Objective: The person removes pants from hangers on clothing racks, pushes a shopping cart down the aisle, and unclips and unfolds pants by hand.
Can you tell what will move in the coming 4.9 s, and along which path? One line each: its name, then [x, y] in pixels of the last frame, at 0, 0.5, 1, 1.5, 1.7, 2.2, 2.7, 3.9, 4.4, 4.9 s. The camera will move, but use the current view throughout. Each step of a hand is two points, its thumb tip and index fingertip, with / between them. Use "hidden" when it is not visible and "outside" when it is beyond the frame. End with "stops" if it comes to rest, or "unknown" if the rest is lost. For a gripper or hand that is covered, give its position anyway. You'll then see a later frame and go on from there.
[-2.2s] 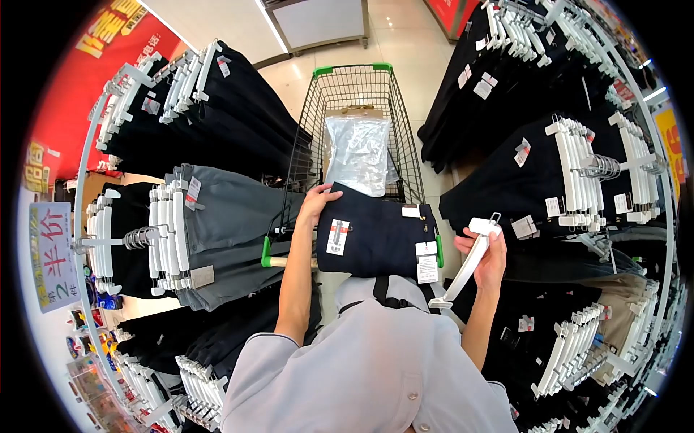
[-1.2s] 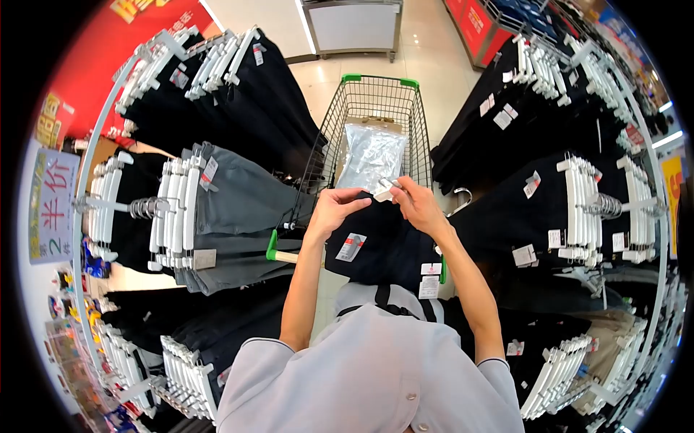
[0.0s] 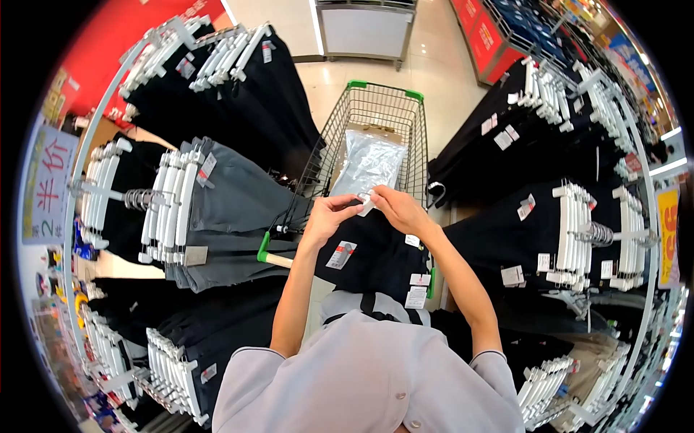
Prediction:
dark navy pants: [377, 255] [381, 252] [379, 251] [381, 251] [382, 253] [379, 252] [392, 267] [393, 272] [396, 273] [390, 276]
white clip hanger: [396, 213] [397, 209] [398, 207] [397, 207] [399, 205] [398, 202] [399, 214] [401, 219] [405, 224] [397, 232]
left hand: [359, 209]/[360, 201] [350, 202]/[353, 195] [345, 197]/[349, 192] [338, 195]/[342, 192] [338, 195]/[343, 192] [337, 195]/[341, 191] [433, 216]/[437, 205] [440, 228]/[440, 224] [437, 240]/[438, 235] [434, 247]/[433, 243]
right hand: [376, 199]/[375, 193] [446, 220]/[444, 215] [419, 232]/[417, 228] [436, 240]/[434, 229] [438, 244]/[435, 233] [440, 235]/[437, 234] [432, 235]/[437, 230] [438, 264]/[441, 257] [447, 260]/[449, 255] [436, 272]/[437, 259]

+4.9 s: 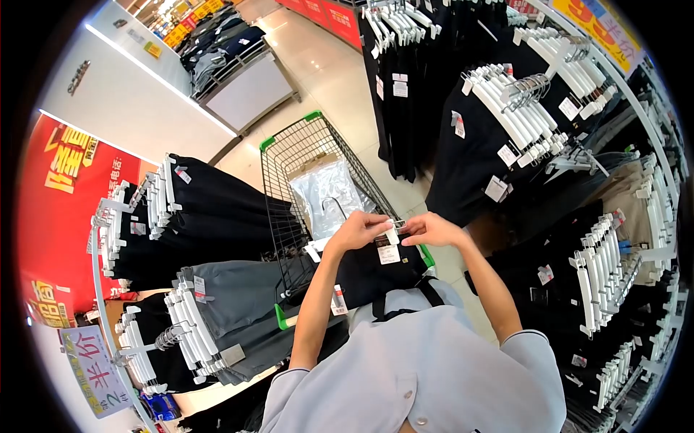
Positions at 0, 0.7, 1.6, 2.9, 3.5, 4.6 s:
dark navy pants: [371, 275] [380, 273] [389, 213] hidden [540, 178] [466, 157]
white clip hanger: [349, 237] [350, 239] [395, 136] hidden [597, 119] [493, 118]
left hand: [388, 226]/[388, 222] [390, 224]/[389, 220] [328, 267]/[319, 235] unknown
right hand: [405, 244]/[402, 232] [394, 240]/[389, 225] [450, 183]/[461, 164] unknown

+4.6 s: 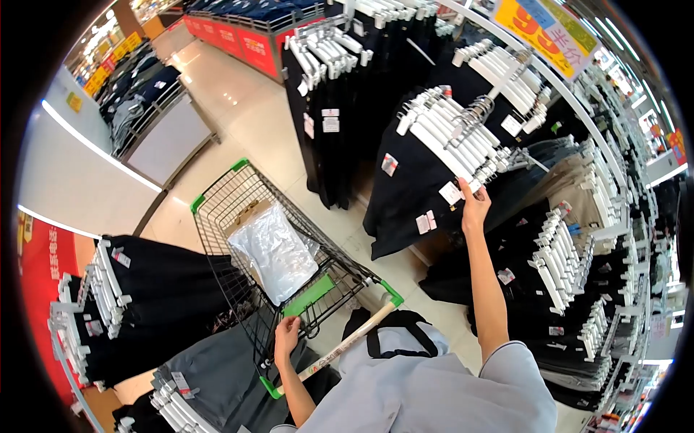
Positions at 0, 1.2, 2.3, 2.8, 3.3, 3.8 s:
wire shopping cart with green trim: [280, 260] [269, 263] [259, 241] [237, 227] [220, 215] [211, 202]
left hand: [297, 319]/[296, 319] [308, 338]/[312, 350] [298, 290]/[304, 308] [270, 262]/[272, 275] [235, 244]/[237, 255] [219, 232]/[219, 241]
right hand: [462, 180]/[466, 175] [381, 295]/[386, 285] [365, 235]/[363, 232] [331, 208]/[330, 210] [301, 193]/[302, 197] [282, 181]/[284, 185]

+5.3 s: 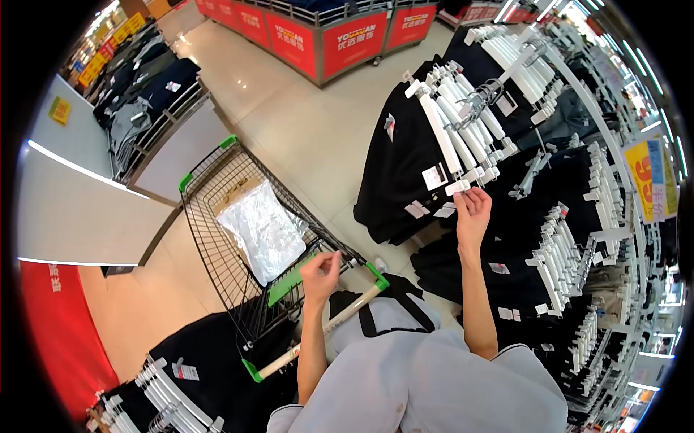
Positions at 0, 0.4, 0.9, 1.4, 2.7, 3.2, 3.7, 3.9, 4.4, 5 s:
black pants: [399, 168] [399, 168] [384, 157] [381, 162] [390, 174] [396, 174] [397, 172] [392, 177] [389, 190] [362, 199]
left hand: [337, 255]/[334, 258] [418, 232]/[407, 204] [446, 202]/[428, 192] [435, 200]/[424, 195] [430, 218]/[419, 209] [426, 223]/[415, 221] [428, 224]/[416, 224] [422, 221]/[410, 223] [406, 205]/[403, 220] [413, 225]/[401, 221]
right hand: [457, 194]/[470, 187] [448, 183]/[455, 188] [451, 187]/[462, 191] [450, 181]/[463, 195] [418, 107]/[422, 102] [404, 109]/[417, 106] [398, 104]/[413, 108] [399, 105]/[413, 106] [365, 185]/[383, 165] [375, 201]/[378, 200]

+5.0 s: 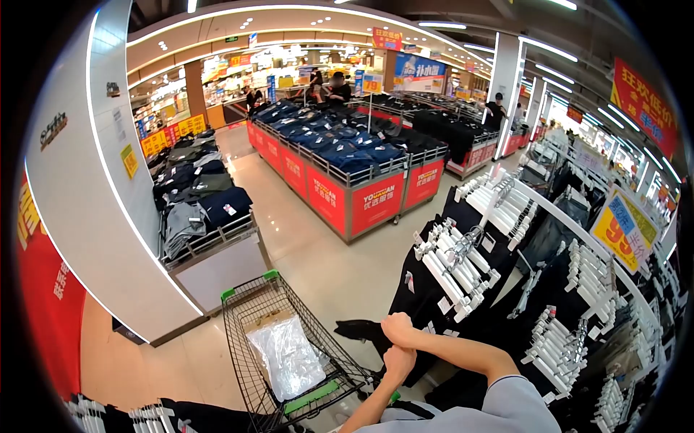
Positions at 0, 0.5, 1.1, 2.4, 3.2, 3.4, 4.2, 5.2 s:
black pants: [380, 341] [413, 362] [474, 366] [471, 310] [453, 314] [449, 306] [448, 305] [466, 324]
left hand: [418, 344]/[409, 343] [409, 369]/[410, 335] [414, 334]/[414, 322] [386, 255]/[377, 234] [411, 258]/[398, 239] [410, 257]/[398, 239] [404, 260]/[392, 243] [387, 294]/[388, 293]
right hand: [390, 329]/[392, 328] [424, 359]/[436, 349] [508, 343]/[520, 322] [532, 265]/[526, 241] [523, 257]/[521, 246] [525, 254]/[524, 242] [518, 256]/[516, 245] [507, 300]/[506, 292]

